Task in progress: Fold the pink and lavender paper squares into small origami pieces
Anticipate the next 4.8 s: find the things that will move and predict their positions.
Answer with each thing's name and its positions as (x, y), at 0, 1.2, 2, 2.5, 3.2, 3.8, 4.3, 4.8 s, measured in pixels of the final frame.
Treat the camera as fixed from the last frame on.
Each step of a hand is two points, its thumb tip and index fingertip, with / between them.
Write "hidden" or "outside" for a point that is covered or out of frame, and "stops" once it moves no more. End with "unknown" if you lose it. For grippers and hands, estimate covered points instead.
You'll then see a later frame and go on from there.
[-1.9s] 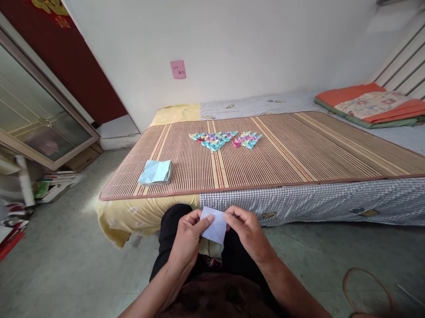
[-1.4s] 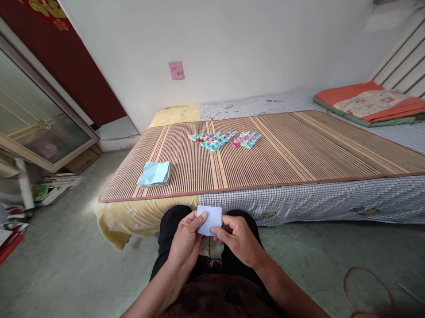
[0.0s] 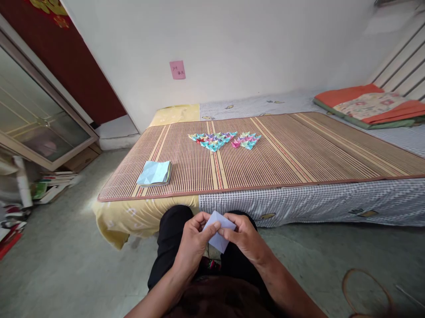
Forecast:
lavender origami paper: (219, 231) (222, 221) stops
left hand: (221, 222)/(215, 227) (229, 225)/(227, 223) (228, 224)/(226, 222) (226, 223)/(223, 223) (227, 220)/(226, 219) (228, 221)/(227, 222) (232, 224)/(229, 228) (231, 224)/(228, 223)
right hand: (216, 228)/(226, 234) (221, 220)/(220, 222) (233, 218)/(228, 214) (233, 216)/(229, 213) (233, 216)/(231, 212) (230, 220)/(230, 220) (228, 226)/(230, 227) (228, 224)/(232, 222)

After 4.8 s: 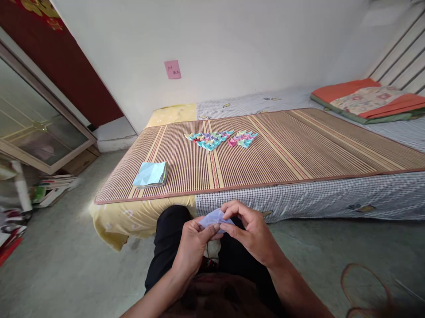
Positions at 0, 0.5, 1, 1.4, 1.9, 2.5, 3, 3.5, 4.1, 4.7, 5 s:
lavender origami paper: (215, 219) (215, 220) (211, 217) (211, 213) (208, 212) (209, 210) (205, 212) stops
left hand: (224, 223)/(222, 222) (224, 224)/(222, 223) (221, 222)/(218, 215) (217, 218)/(215, 208) (214, 217)/(213, 207) (215, 215)/(213, 211) (210, 214)/(211, 207) (209, 211)/(205, 206) (211, 212)/(209, 213) (208, 215)/(205, 214) (208, 214)/(204, 211)
right hand: (221, 223)/(224, 221) (221, 223)/(220, 218) (221, 223)/(216, 227) (222, 222)/(216, 225) (222, 220)/(213, 221) (220, 219)/(213, 221) (219, 224)/(207, 219) (222, 219)/(216, 217) (208, 226)/(207, 240) (210, 224)/(216, 240) (210, 225)/(214, 239)

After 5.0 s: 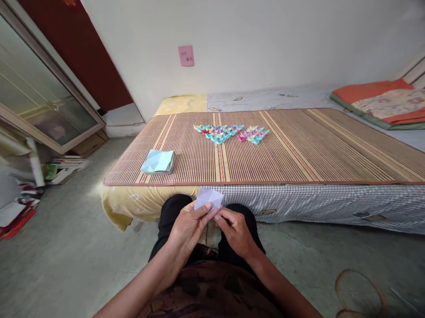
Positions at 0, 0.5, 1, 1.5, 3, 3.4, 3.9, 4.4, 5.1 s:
lavender origami paper: (209, 201) (211, 202) (214, 204) (215, 204) (213, 205) (214, 206) (212, 208) (218, 204) (220, 204)
left hand: (215, 204)/(210, 200) (218, 206)/(214, 200) (218, 205)/(216, 202) (216, 205)/(216, 201) (222, 207)/(218, 206) (219, 209)/(216, 213) (221, 208)/(219, 209) (221, 209)/(221, 206) (220, 208)/(222, 202)
right hand: (215, 214)/(218, 228) (228, 205)/(225, 209) (227, 206)/(227, 211) (228, 206)/(228, 211) (229, 206)/(222, 211) (220, 206)/(220, 211) (226, 203)/(222, 212) (218, 210)/(219, 209) (220, 207)/(222, 209)

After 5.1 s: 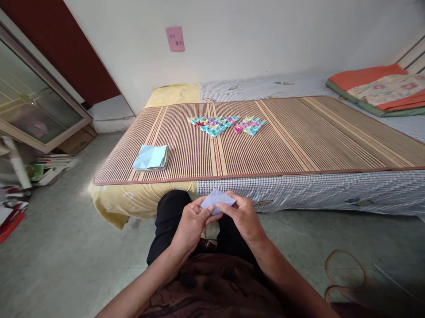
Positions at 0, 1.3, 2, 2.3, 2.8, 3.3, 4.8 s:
lavender origami paper: (217, 201) (219, 209) (211, 216) (211, 209) (214, 204) (216, 206) (213, 210)
left hand: (218, 205)/(219, 198) (207, 200)/(223, 208) (213, 206)/(216, 207) (214, 203)/(215, 204) (214, 201)/(215, 204) (221, 205)/(224, 205) (221, 206)/(220, 208)
right hand: (217, 203)/(219, 205) (230, 212)/(218, 210) (217, 215)/(209, 216) (216, 215)/(209, 215) (217, 210)/(216, 216) (219, 207)/(224, 216) (219, 206)/(225, 215)

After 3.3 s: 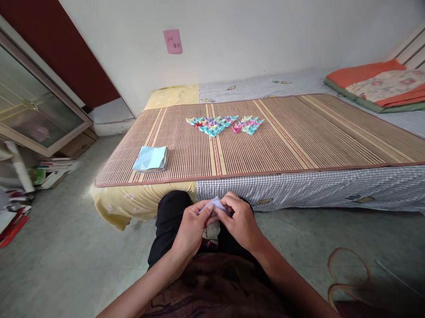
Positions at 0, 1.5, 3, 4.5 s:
lavender origami paper: (215, 205) (212, 209) (224, 212) (212, 204)
left hand: (219, 204)/(222, 204) (219, 205)/(219, 207) (223, 208)/(224, 215) (216, 203)/(211, 209)
right hand: (218, 207)/(223, 215) (218, 206)/(224, 214) (225, 200)/(225, 208) (219, 201)/(222, 208)

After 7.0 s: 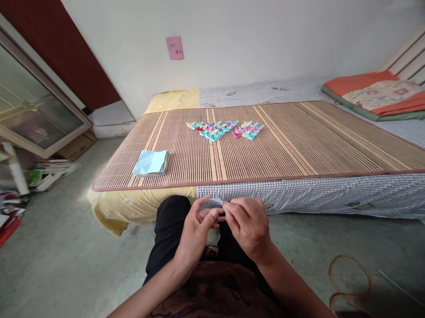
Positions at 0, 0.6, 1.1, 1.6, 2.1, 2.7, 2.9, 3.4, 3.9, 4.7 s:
lavender origami paper: (218, 202) (212, 205) (215, 207) (215, 209) (213, 208) (216, 209) (217, 211) stops
left hand: (219, 209)/(214, 198) (212, 210)/(211, 196) (214, 213)/(214, 199) (215, 214)/(216, 202) (215, 214)/(215, 203) (217, 214)/(218, 202) (216, 216)/(218, 203) (217, 217)/(220, 207) (218, 217)/(218, 208) (218, 218)/(219, 214)
right hand: (228, 207)/(222, 208) (218, 216)/(212, 213) (224, 205)/(223, 200) (226, 206)/(222, 203) (224, 208)/(218, 205) (223, 209)/(222, 211) (223, 208)/(223, 211) (223, 209)/(225, 214) (226, 207)/(224, 212) (227, 207)/(225, 212)

